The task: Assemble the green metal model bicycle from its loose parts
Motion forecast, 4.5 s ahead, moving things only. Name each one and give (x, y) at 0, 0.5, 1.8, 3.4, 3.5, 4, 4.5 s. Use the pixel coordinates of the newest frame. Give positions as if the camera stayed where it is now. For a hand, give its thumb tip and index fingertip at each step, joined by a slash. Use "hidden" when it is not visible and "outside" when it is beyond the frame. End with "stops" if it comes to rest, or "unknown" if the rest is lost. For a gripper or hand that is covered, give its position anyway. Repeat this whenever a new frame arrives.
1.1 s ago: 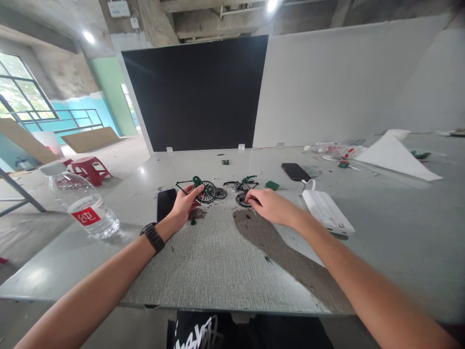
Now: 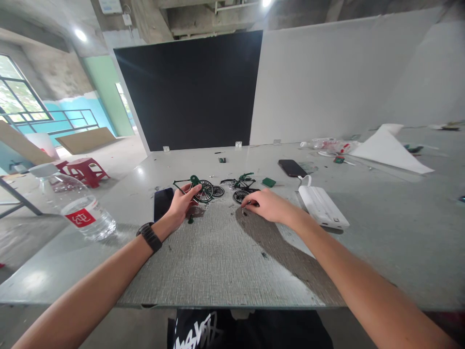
left hand: (203, 185)/(200, 187) (203, 185)/(201, 188) (203, 186)/(202, 188) (207, 190)/(208, 191) stops
right hand: (247, 206)/(242, 209) (245, 207)/(240, 210) (218, 188)/(211, 190) (228, 195)/(211, 190) (225, 194)/(210, 189) (223, 193)/(206, 185) (221, 184)/(214, 175)

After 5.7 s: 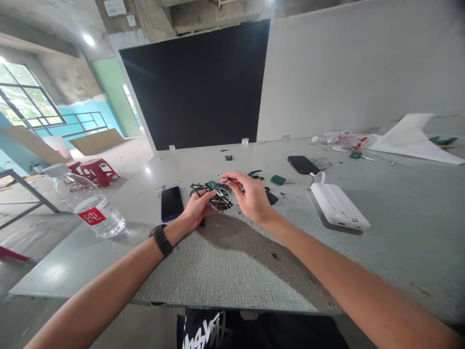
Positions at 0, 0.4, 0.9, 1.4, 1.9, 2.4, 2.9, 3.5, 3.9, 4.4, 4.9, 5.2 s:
small silver axle pin: (219, 177) (219, 175) (218, 175) (221, 182) (223, 187) (222, 185) (223, 186) hidden hidden hidden hidden hidden
right hand: (229, 180)/(221, 180) (229, 181)/(222, 177) (228, 183)/(220, 178) (226, 184)/(221, 181) (225, 183)/(229, 185) (225, 183)/(224, 181) (225, 184)/(228, 185) (228, 181)/(222, 177) (225, 182)/(225, 184) (224, 183)/(226, 184) (238, 173)/(235, 176) (225, 191)/(228, 188)

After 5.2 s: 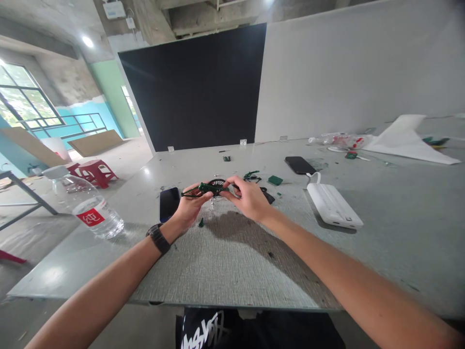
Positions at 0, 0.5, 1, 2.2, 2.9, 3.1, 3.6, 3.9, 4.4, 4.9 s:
left hand: (213, 193)/(211, 185) (213, 201)/(211, 186) (214, 201)/(210, 188) (218, 195)/(220, 189) (218, 202)/(214, 174) (217, 201)/(212, 174) (218, 195)/(222, 194) (203, 182)/(217, 189) (214, 189)/(219, 191) (214, 190)/(220, 190)
right hand: (222, 192)/(225, 189) (224, 193)/(222, 193) (225, 192)/(222, 194) (222, 198)/(223, 198) (218, 201)/(219, 193) (218, 200)/(219, 192) (220, 198)/(220, 192) (216, 202)/(215, 189) (220, 198)/(214, 191) (234, 179)/(225, 188)

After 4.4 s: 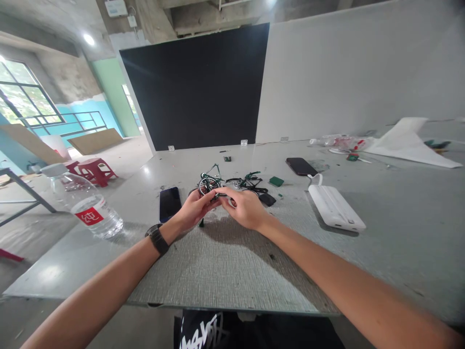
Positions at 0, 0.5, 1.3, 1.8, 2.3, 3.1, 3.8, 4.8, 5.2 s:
green model bicycle frame with wheel: (210, 181) (210, 183) (203, 181) (203, 181) (199, 180) (190, 178) (194, 179) stops
left hand: (216, 190)/(220, 192) (215, 190)/(221, 190) (208, 185)/(211, 189) (209, 185)/(210, 189) (205, 184)/(207, 187) (196, 181)/(197, 184) (200, 183)/(202, 185) stops
right hand: (221, 198)/(215, 191) (236, 180)/(227, 188) (236, 200)/(234, 205) (245, 192)/(240, 195) unknown

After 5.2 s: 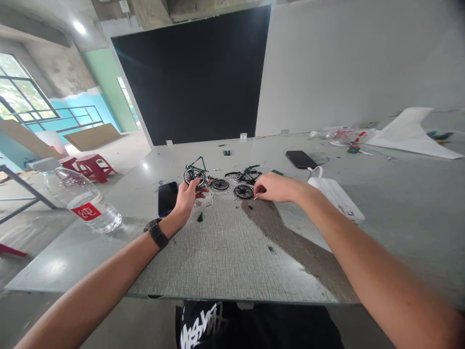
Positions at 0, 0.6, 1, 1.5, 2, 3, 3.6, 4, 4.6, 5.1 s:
green model bicycle frame with wheel: (195, 174) (196, 174) (197, 174) (197, 174) (198, 174) (199, 175) (200, 175) (199, 175) (209, 177) (211, 185)
tiny silver fastener: hidden (252, 199) (252, 199) (252, 199) (251, 197) (250, 195) (248, 194) (245, 193) (223, 182) hidden
left hand: (200, 179)/(203, 181) (201, 179)/(205, 181) (202, 179)/(205, 181) (202, 179)/(206, 182) (203, 180)/(206, 182) (203, 180)/(208, 182) (204, 180)/(208, 183) (204, 180)/(207, 183) (215, 184)/(216, 186) (215, 190)/(216, 196)
right hand: (258, 196)/(258, 198) (256, 196)/(251, 200) (256, 197)/(250, 200) (256, 196)/(251, 199) (255, 195)/(250, 196) (254, 193)/(251, 197) (252, 192)/(248, 196) (249, 192)/(245, 196) (231, 182)/(223, 184) (225, 187)/(215, 188)

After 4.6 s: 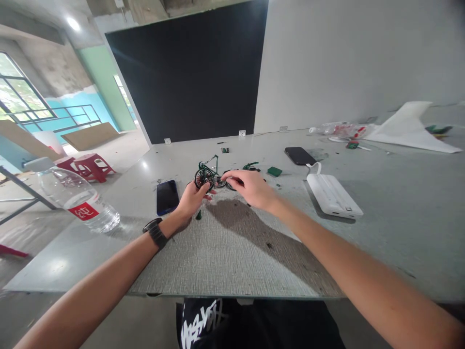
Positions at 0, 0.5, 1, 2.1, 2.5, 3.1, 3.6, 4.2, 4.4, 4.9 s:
green model bicycle frame with wheel: (207, 174) (209, 183) (208, 185) (211, 183) stops
left hand: (213, 182)/(214, 184) (213, 187)/(214, 193) (212, 189)/(211, 196) (211, 188)/(214, 179) (211, 187)/(213, 180) (211, 187)/(213, 179) stops
right hand: (229, 179)/(221, 182) (223, 184)/(213, 186) (228, 187)/(217, 189) (222, 187)/(217, 191) stops

